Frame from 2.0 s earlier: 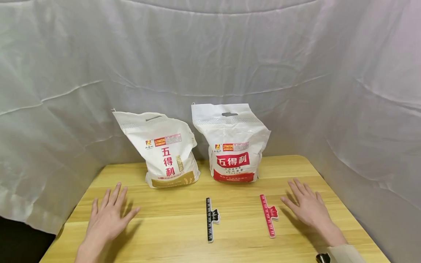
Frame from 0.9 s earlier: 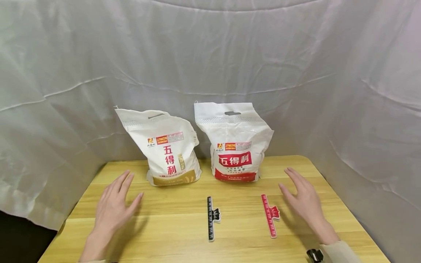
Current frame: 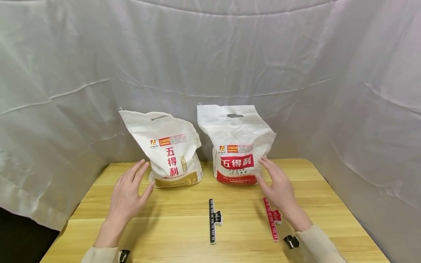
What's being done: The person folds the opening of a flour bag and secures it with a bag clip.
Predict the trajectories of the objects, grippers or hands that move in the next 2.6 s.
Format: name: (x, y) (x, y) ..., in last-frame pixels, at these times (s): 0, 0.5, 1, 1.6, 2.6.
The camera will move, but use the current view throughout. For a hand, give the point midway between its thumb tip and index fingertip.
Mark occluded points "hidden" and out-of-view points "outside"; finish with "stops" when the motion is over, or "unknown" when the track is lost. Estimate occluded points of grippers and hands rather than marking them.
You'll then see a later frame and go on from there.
left hand: (151, 173) (157, 165) (163, 154) (166, 141) (170, 120)
right hand: (259, 167) (245, 161) (233, 153) (222, 147) (202, 140)

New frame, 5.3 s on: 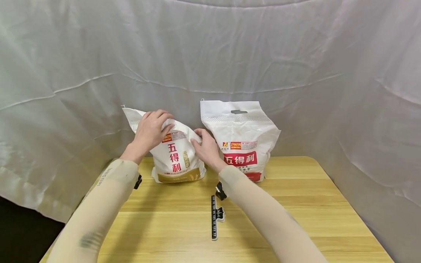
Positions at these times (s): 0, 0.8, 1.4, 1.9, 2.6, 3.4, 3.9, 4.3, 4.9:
right hand: (194, 135) (196, 137) (196, 139) (196, 139) (201, 146) (208, 169) (217, 186) (221, 198) (221, 211)

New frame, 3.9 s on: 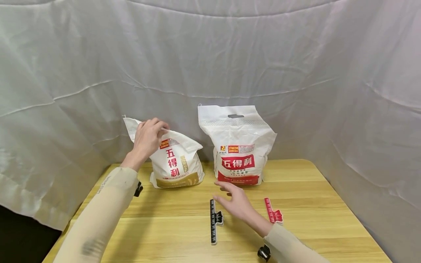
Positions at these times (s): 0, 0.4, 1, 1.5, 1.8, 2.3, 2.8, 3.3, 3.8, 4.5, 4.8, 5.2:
black bag clip: (214, 221) (214, 221) (214, 221) (214, 221) (213, 219) (212, 217) (211, 216) (210, 198) (209, 183) (205, 160) (201, 155) (195, 149)
right hand: (216, 189) (219, 201) (219, 214) (220, 217) (219, 217) (217, 215) (216, 211) (217, 193) (217, 181) (212, 159) (208, 153) (201, 147)

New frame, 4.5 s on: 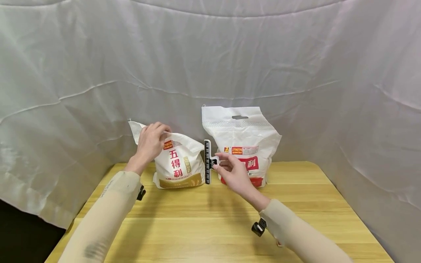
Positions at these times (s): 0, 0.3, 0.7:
black bag clip: (209, 161) (205, 156) (198, 150)
right hand: (216, 161) (212, 155) (205, 148)

